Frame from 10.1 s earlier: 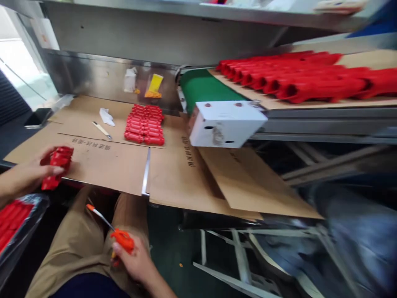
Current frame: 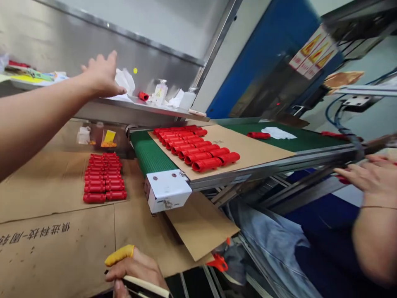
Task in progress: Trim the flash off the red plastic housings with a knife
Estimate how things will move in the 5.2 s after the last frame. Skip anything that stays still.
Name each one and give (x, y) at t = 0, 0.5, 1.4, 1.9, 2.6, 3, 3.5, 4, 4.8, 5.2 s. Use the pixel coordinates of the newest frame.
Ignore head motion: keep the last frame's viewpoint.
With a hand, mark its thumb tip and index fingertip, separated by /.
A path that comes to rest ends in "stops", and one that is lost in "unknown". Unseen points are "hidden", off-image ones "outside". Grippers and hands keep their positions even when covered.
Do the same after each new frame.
cream-handled utility knife: (141, 287) outside outside outside outside outside outside outside outside outside
crumpled white tissue: (125, 81) (128, 104) hidden hidden hidden hidden hidden hidden hidden hidden
red plastic housing: (94, 198) (92, 207) outside outside outside outside outside outside outside outside
left hand: (128, 80)/(112, 65) (87, 212)/(89, 210) outside outside outside outside outside outside outside outside
right hand: (115, 287)/(106, 281) outside outside outside outside outside outside outside outside outside

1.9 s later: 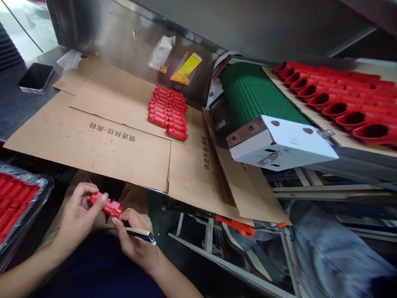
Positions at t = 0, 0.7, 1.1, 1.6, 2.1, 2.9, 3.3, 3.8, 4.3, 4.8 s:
cream-handled utility knife: (136, 233) (136, 210) (135, 228) (140, 252) (142, 246) (148, 238) (137, 243) (134, 249) (139, 246) (144, 204)
red plastic housing: (105, 204) (105, 206) (94, 197) (96, 196) (95, 198) (98, 199) (99, 201) (99, 203) (101, 205) (99, 212)
left hand: (106, 194)/(96, 194) (100, 205)/(107, 196) (91, 191)/(90, 178) (94, 187)/(93, 179) (94, 187)/(94, 179) (99, 187)/(99, 183) (102, 205)/(94, 200) (103, 206)/(97, 203) (103, 208)/(97, 203) (88, 199)/(111, 193)
right hand: (115, 221)/(116, 227) (111, 207)/(113, 220) (111, 218)/(109, 216) (109, 235)/(102, 222) (110, 230)/(104, 222) (125, 210)/(121, 203) (110, 219)/(106, 206) (113, 219)/(106, 209) (112, 221)/(108, 211) (114, 199)/(119, 210)

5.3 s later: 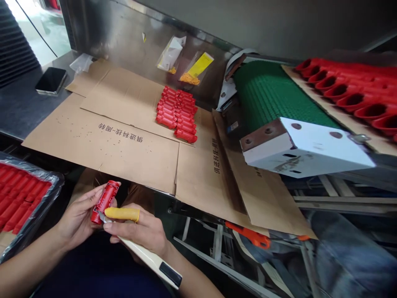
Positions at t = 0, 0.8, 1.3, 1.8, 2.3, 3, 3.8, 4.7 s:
cream-handled utility knife: (143, 253) (147, 263) (168, 232) (150, 255) (150, 256) (158, 265) (150, 249) (155, 251)
right hand: (111, 238)/(104, 225) (107, 234)/(98, 235) (141, 220)/(136, 209) (112, 237)/(105, 225) (112, 239)/(105, 226) (121, 281)/(113, 269) (122, 224)/(119, 209) (126, 226)/(124, 212)

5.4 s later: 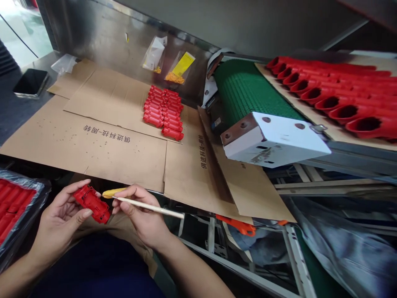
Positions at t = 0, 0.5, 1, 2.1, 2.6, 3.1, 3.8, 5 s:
cream-handled utility knife: (145, 206) (151, 222) (132, 242) (150, 222) (151, 221) (141, 209) (153, 231) (200, 212)
red plastic housing: (92, 204) (91, 200) (96, 207) (103, 219) (100, 217) (103, 215) (102, 212) (51, 123)
red plastic housing: (153, 121) (153, 121) (153, 121) (153, 121) (153, 121) (153, 121) (153, 121) (148, 167)
left hand: (94, 204)/(87, 182) (89, 199)/(83, 181) (97, 210)/(93, 190) (97, 211)/(100, 192) (95, 208)/(97, 190) (98, 218)/(105, 195) (97, 207)/(100, 188) (140, 168)/(139, 166)
right hand: (119, 203)/(116, 199) (123, 239)/(115, 233) (104, 221)/(99, 209) (118, 209)/(112, 206) (120, 210)/(113, 210) (109, 205)/(104, 211) (116, 209)/(110, 202) (167, 192)/(163, 190)

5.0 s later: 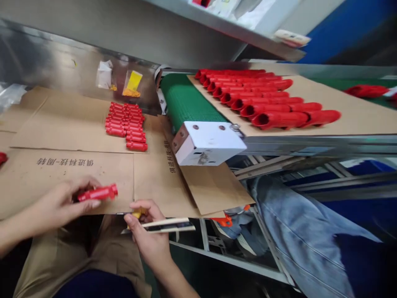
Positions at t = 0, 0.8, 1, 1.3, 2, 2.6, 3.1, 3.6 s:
cream-handled utility knife: (160, 226) (106, 263) outside (101, 297) outside (151, 285) hidden hidden
red plastic housing: (98, 195) (34, 260) (37, 262) (30, 266) (47, 274) (88, 280) hidden hidden
left hand: (99, 194)/(100, 190) (55, 256)/(45, 233) (51, 241)/(46, 236) (42, 234)/(45, 246) (63, 246)/(61, 236) (29, 198)/(42, 189) outside outside
right hand: (125, 215)/(126, 211) (72, 259)/(79, 264) (64, 274)/(67, 279) (68, 269)/(69, 278) (73, 280)/(74, 289) (110, 279)/(114, 269) unknown

